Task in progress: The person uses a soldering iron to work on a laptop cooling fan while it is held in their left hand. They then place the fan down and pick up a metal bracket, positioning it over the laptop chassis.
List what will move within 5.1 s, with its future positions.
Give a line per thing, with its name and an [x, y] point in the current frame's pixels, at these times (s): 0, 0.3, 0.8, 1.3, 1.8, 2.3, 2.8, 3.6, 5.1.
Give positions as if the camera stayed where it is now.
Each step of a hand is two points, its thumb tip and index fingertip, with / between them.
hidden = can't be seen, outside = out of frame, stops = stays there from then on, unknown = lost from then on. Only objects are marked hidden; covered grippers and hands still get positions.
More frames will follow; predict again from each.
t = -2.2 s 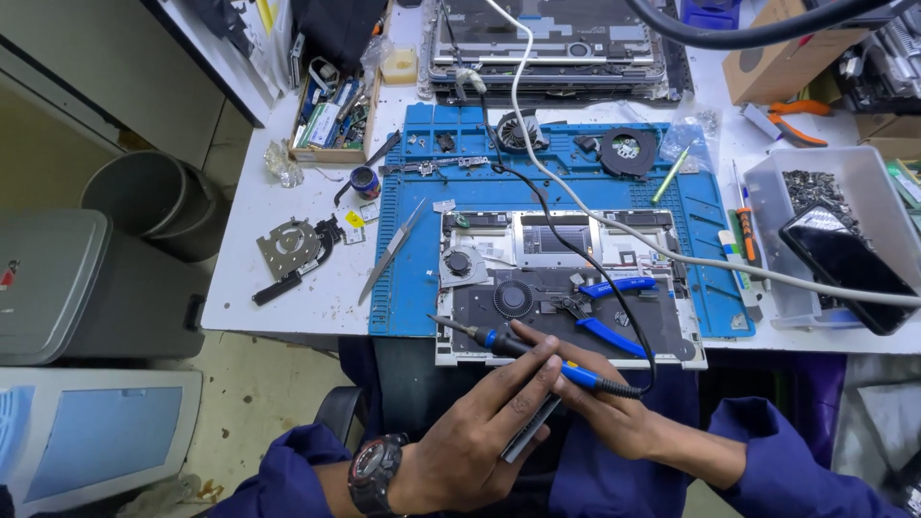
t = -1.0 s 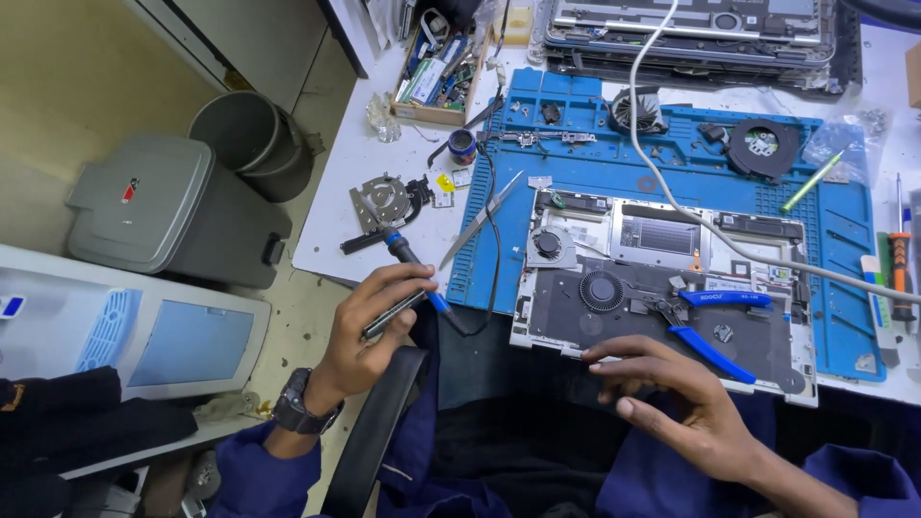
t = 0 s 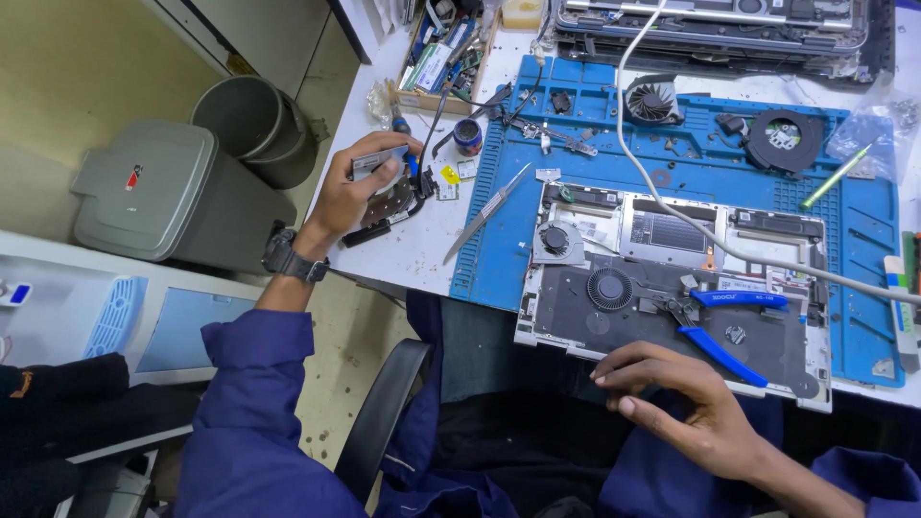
blue and black soldering iron: [404, 141] [412, 157] [418, 162] [414, 167] [411, 160] stops
silver-plated fan housing with label: [377, 161] [385, 152] [400, 147] [390, 151] [481, 295] [683, 332] [738, 229] [739, 214] [739, 214]
small silver cooling fan: [558, 242] [558, 242] [558, 242] [558, 242] [558, 242] [558, 242] [560, 245] [570, 276] [556, 283]
black fan housing: [783, 140] [783, 140] [783, 140] [783, 140] [783, 140] [783, 140] [783, 140] [781, 128] [764, 243]
left hand: [399, 160]/[419, 148] [404, 146]/[424, 141] [422, 138]/[434, 131] [417, 146]/[422, 129] [513, 305]/[525, 266] [604, 341]/[601, 305] [560, 265]/[555, 213] [572, 287]/[565, 247] [540, 277]/[562, 252]
right hand: [619, 400]/[595, 390] [617, 401]/[593, 388] [618, 397]/[598, 387] [620, 402]/[603, 395] [628, 393]/[619, 354] [716, 332]/[719, 324] [767, 224]/[770, 209] [772, 160]/[777, 133] [722, 278]/[755, 228]

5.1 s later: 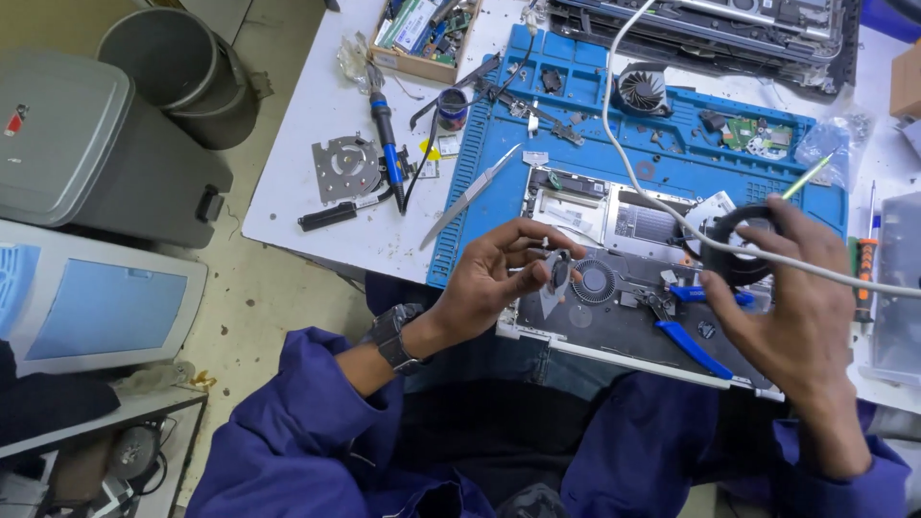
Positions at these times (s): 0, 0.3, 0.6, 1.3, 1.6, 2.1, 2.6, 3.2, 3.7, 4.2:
small silver cooling fan: [555, 279] [565, 284] [603, 346] [657, 346] [652, 348] [646, 347] [657, 342] [698, 342] [713, 320] [655, 340]
black fan housing: [743, 243] [712, 246] stops
perforated metal fan bracket: [345, 167] [345, 167] [345, 167] [348, 166] [346, 165] [334, 152] [409, 257] [601, 330] [589, 313] [595, 318]
left hand: [547, 275]/[564, 247] [547, 270]/[575, 250] [609, 400]/[621, 287] [390, 190]/[364, 128] [376, 185]/[360, 138] [371, 172]/[355, 129] [390, 226]/[441, 208] [586, 299]/[611, 298] [585, 301]/[603, 268] [602, 322]/[628, 305]
right hand: [707, 278]/[746, 230] [680, 282]/[707, 246] [601, 384]/[623, 302] [642, 373]/[668, 307] [638, 375]/[661, 308] [637, 375]/[655, 308] [640, 375]/[668, 305] [684, 382]/[708, 298] [725, 351]/[707, 268] [636, 364]/[670, 295]

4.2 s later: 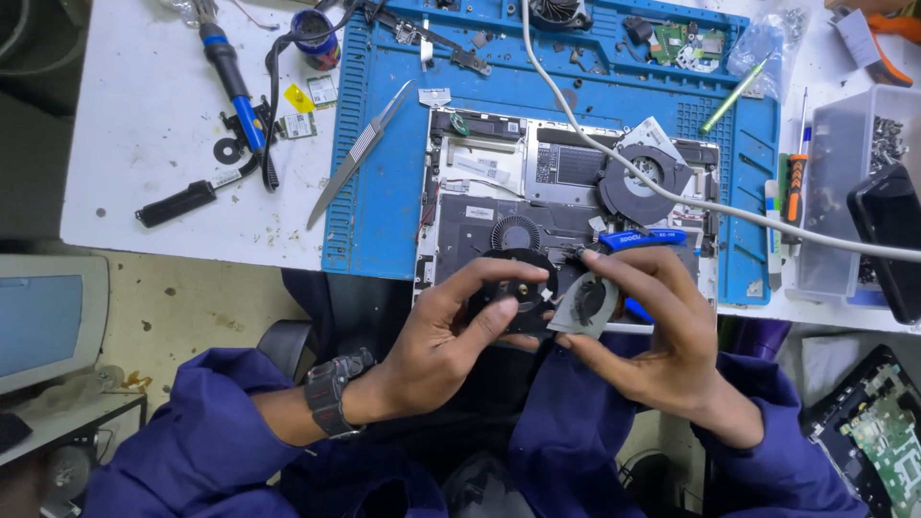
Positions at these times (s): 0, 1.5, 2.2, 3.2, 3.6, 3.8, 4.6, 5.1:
small silver cooling fan: [584, 302] [667, 144] [709, 119] stops
perforated metal fan bracket: [515, 289] [512, 351] [520, 349] [511, 307] [476, 221] [483, 206] [487, 208] [479, 203]
small round green fan motor: [459, 125] [459, 125] [459, 125] [530, 192] [558, 226] [572, 243] [630, 313] [579, 335]
left hand: [515, 302]/[546, 276] [526, 364]/[551, 344] [524, 378]/[551, 352] [514, 344]/[534, 328] [482, 240]/[499, 170] [493, 224]/[502, 145] [499, 216]/[498, 160] [584, 360]/[589, 315]
right hand: [563, 337]/[595, 255] [657, 174]/[676, 111] [677, 170]/[689, 115] [540, 206]/[525, 194] [631, 330]/[606, 337] [616, 339]/[600, 344] [634, 322]/[623, 286] [587, 344]/[598, 315]

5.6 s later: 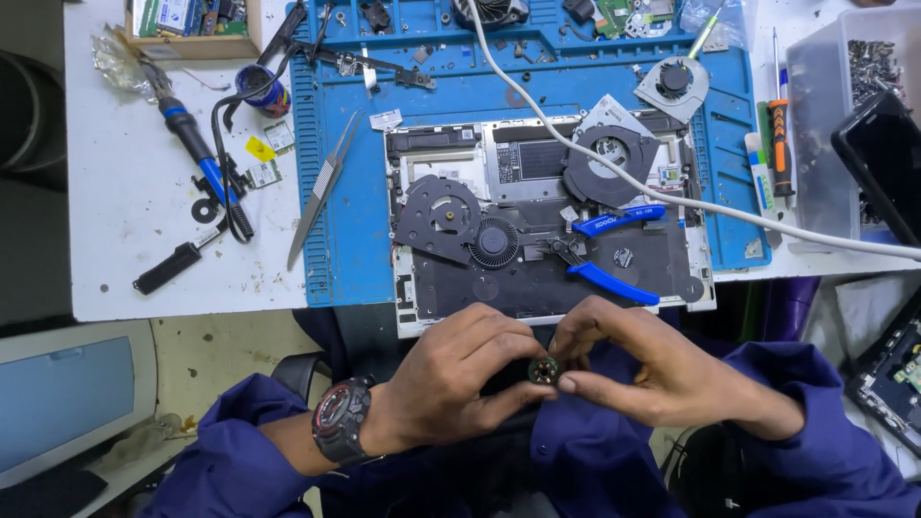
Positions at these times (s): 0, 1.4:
small round green fan motor: [543, 371] [484, 297]
left hand: [557, 394]/[537, 353] [491, 311]/[487, 277]
right hand: [565, 386]/[555, 353] [660, 101]/[677, 66]

